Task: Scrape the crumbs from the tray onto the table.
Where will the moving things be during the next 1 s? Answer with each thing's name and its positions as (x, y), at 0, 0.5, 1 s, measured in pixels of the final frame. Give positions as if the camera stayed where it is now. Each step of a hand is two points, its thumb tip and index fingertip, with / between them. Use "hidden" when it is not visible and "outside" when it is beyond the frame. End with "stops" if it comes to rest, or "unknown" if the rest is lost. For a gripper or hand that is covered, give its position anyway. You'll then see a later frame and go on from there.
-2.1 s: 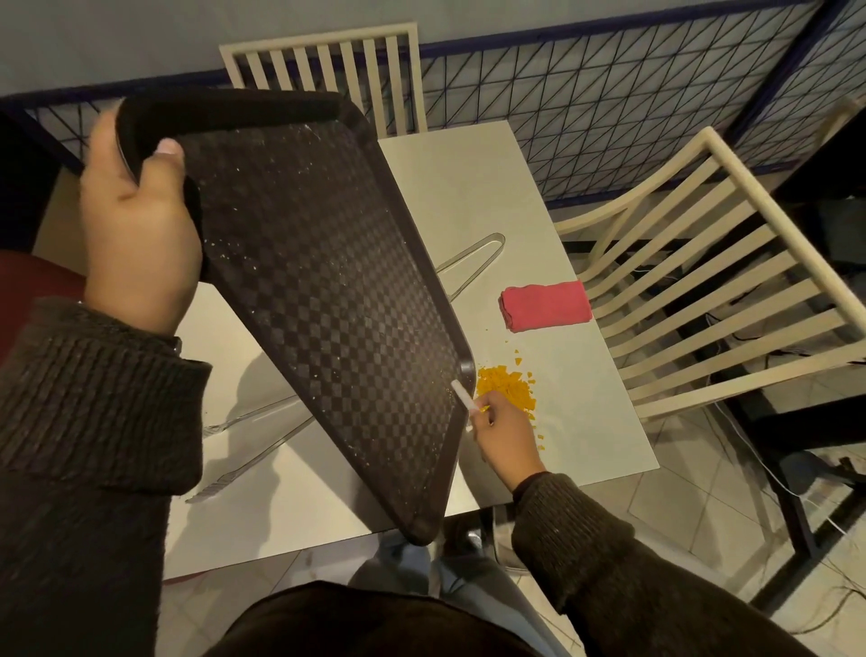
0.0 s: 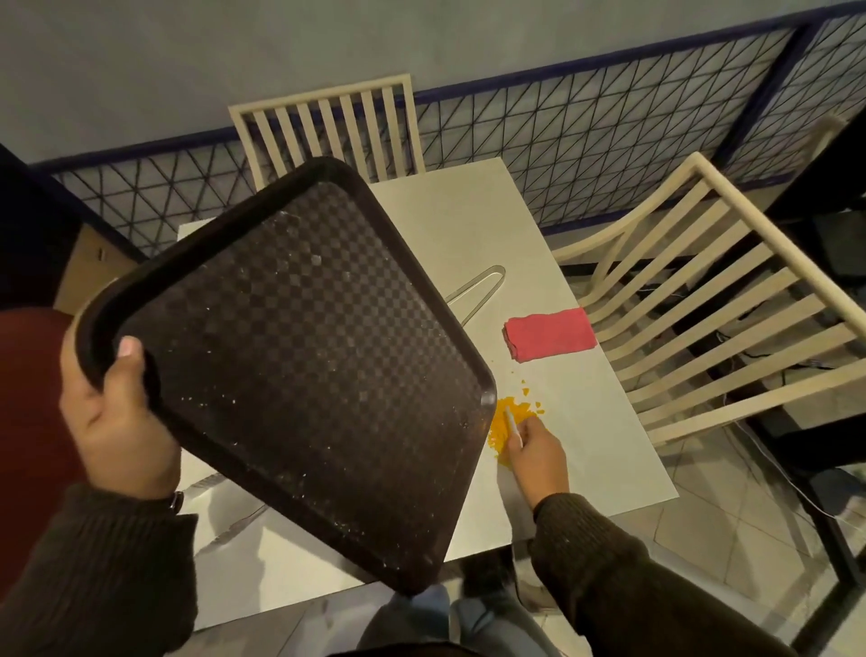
small white scraper stick: (513, 427) (491, 424) (470, 414)
right hand: (515, 430)/(516, 441) (494, 434)/(496, 440) (486, 421)/(485, 433)

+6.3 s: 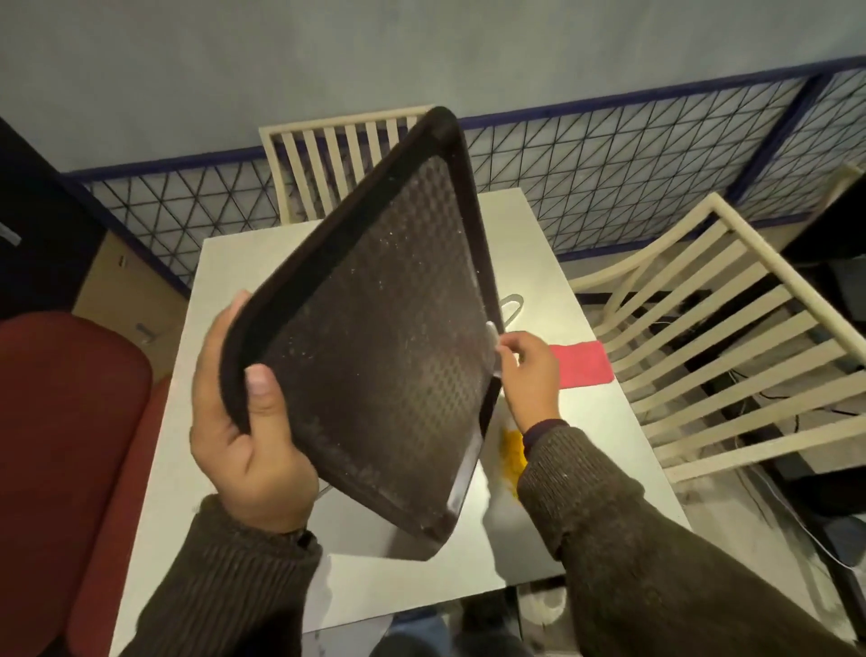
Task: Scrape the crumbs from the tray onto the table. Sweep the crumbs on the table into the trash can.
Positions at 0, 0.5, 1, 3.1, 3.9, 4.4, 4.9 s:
dark brown plastic tray: hidden (460, 348) (387, 341) hidden (323, 332) (325, 291) (327, 296)
small white scraper stick: (494, 339) (526, 360) (458, 505) (556, 360) (563, 363) stops
right hand: (506, 346)/(497, 346) (528, 374)/(521, 373) (467, 515)/(462, 523) (575, 369)/(568, 370) (407, 301)/(402, 311) (391, 264)/(395, 271) (399, 275)/(398, 282)

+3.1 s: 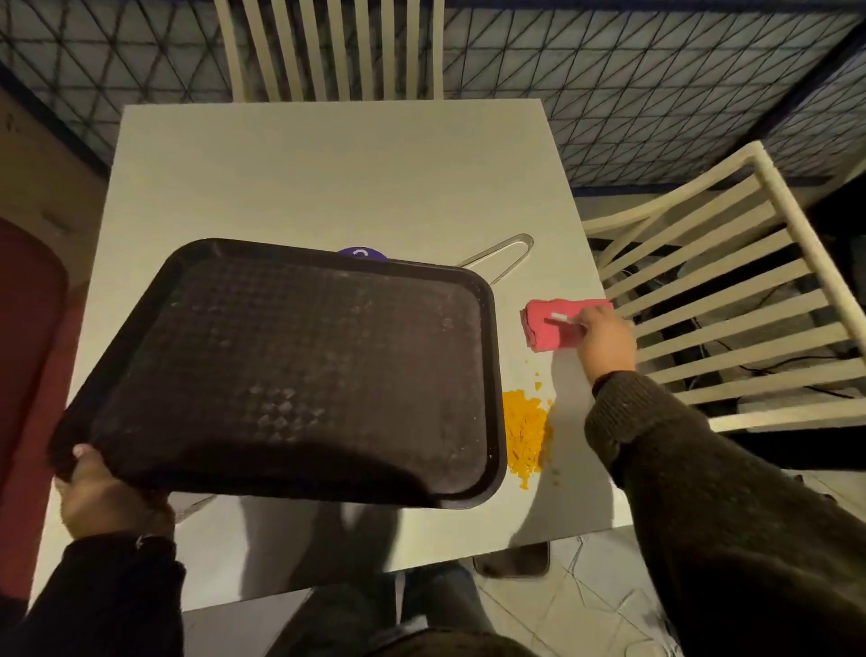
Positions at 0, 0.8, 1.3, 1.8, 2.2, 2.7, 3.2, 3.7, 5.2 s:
dark brown plastic tray: hidden (273, 243) (278, 189) (281, 196) (273, 185) (298, 186) stops
small white scraper stick: (564, 318) (571, 322) (571, 322) (571, 322) (571, 322) (571, 322) (571, 322) (591, 323) hidden
pink cloth: (558, 325) (558, 325) (558, 325) (558, 325) (558, 325) (558, 325) (558, 325) (588, 323) (492, 353)
right hand: (586, 332)/(577, 331) (405, 229)/(397, 242) (382, 177)/(385, 187) (390, 193)/(386, 201) (387, 196)/(404, 196) (533, 349)/(531, 336) (594, 359)/(581, 349) (618, 370)/(604, 366) (647, 512)/(633, 500)

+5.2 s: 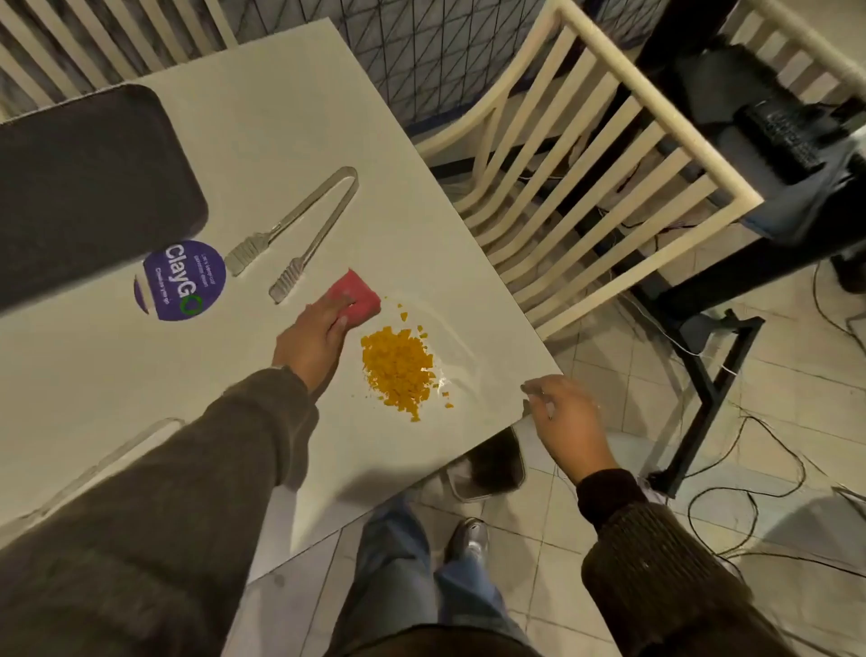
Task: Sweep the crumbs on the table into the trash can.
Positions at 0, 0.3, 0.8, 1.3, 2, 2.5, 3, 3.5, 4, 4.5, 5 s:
pink cloth: (348, 301) (356, 369) (377, 400) (287, 350) (347, 287) (379, 329) (383, 369) (397, 376) (402, 382) (372, 342) (406, 314)
pile of yellow crumbs: (398, 367) (404, 368) (423, 376) (423, 376) (423, 376) (427, 380) (427, 382) (440, 381) (442, 384) (434, 383) (434, 385)
left hand: (342, 315)/(349, 295) (361, 384)/(355, 358) (361, 389)/(364, 371) (265, 346)/(261, 333) (344, 295)/(346, 278) (373, 343)/(381, 319) (385, 378)/(389, 353) (402, 392)/(392, 370) (404, 390)/(400, 371) (352, 341)/(352, 321) (415, 319)/(425, 308)
right hand: (535, 395)/(522, 389) (548, 427)/(537, 418) (543, 400)/(533, 393) (534, 371)/(524, 369) (580, 398)/(569, 392) (545, 412)/(534, 405) (546, 409)/(532, 404) (574, 380)/(563, 375) (565, 382)/(554, 376) (553, 382)/(542, 378) (572, 404)/(559, 398)

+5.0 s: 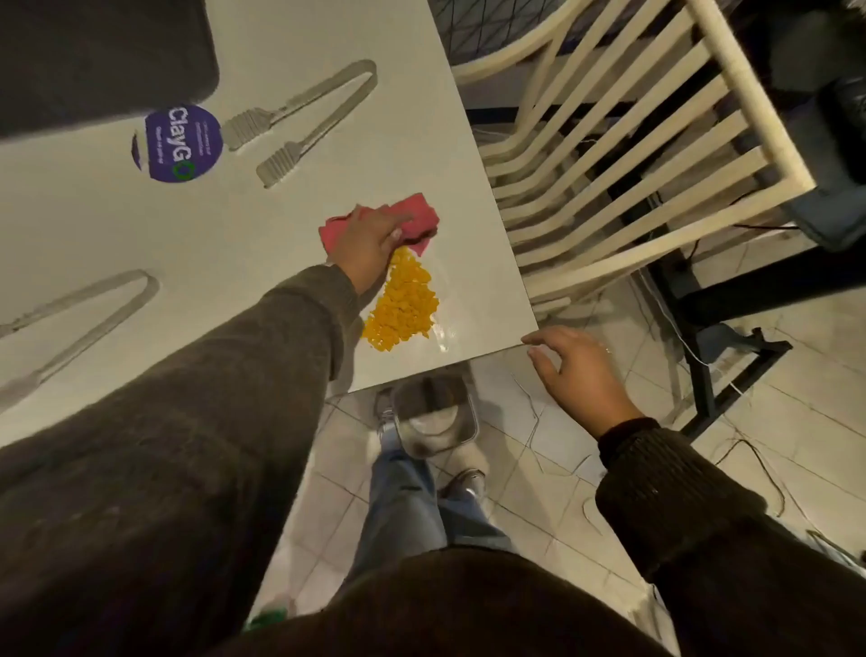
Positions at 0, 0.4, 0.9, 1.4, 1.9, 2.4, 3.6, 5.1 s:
pink cloth: (392, 226) (379, 277) (358, 296) (351, 343) (381, 367) (323, 307) (440, 340) (284, 321)
pile of yellow crumbs: (403, 303) (410, 323) (416, 333) (420, 333) (437, 328) (434, 326) (458, 377) (439, 423)
left hand: (398, 231)/(413, 225) (387, 282)/(398, 261) (337, 290)/(335, 264) (349, 349)/(354, 325) (381, 372)/(397, 350) (284, 302)/(299, 278) (449, 349)/(462, 334) (304, 336)/(291, 305)
right hand: (533, 349)/(523, 342) (532, 407)/(521, 398) (522, 424)/(512, 415) (506, 429)/(496, 419) (505, 433)/(498, 425) (514, 423)/(507, 414) (521, 440)/(513, 433) (513, 411)/(505, 405)

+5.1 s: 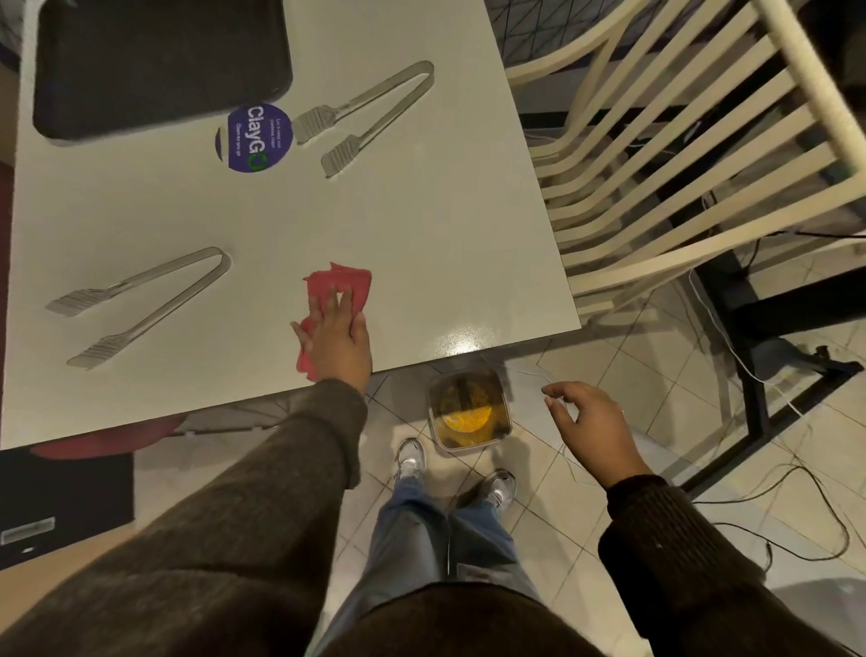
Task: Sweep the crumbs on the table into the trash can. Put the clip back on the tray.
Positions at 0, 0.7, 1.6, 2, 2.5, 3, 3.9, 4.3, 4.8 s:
pink cloth: (336, 301) (475, 182) (482, 336) (467, 180) (485, 230) (473, 235) (473, 235) (473, 235) hidden
metal tongs: (142, 298) (142, 298) (142, 298) (142, 298) (142, 298) (142, 298) (142, 298) (135, 309) (55, 102)
left hand: (354, 314)/(343, 286) (485, 197)/(496, 175) (468, 322)/(484, 314) (448, 194)/(468, 181) (487, 246)/(498, 230) (311, 299)/(328, 282) (30, 277)/(34, 257) outside outside
right hand: (549, 398)/(541, 392) (563, 407)/(555, 401) (554, 415)/(542, 407) (571, 412)/(559, 405) (564, 405)/(550, 400) (446, 312)/(435, 304) (155, 299)/(134, 264) (161, 305)/(138, 271) (84, 140)/(79, 80)

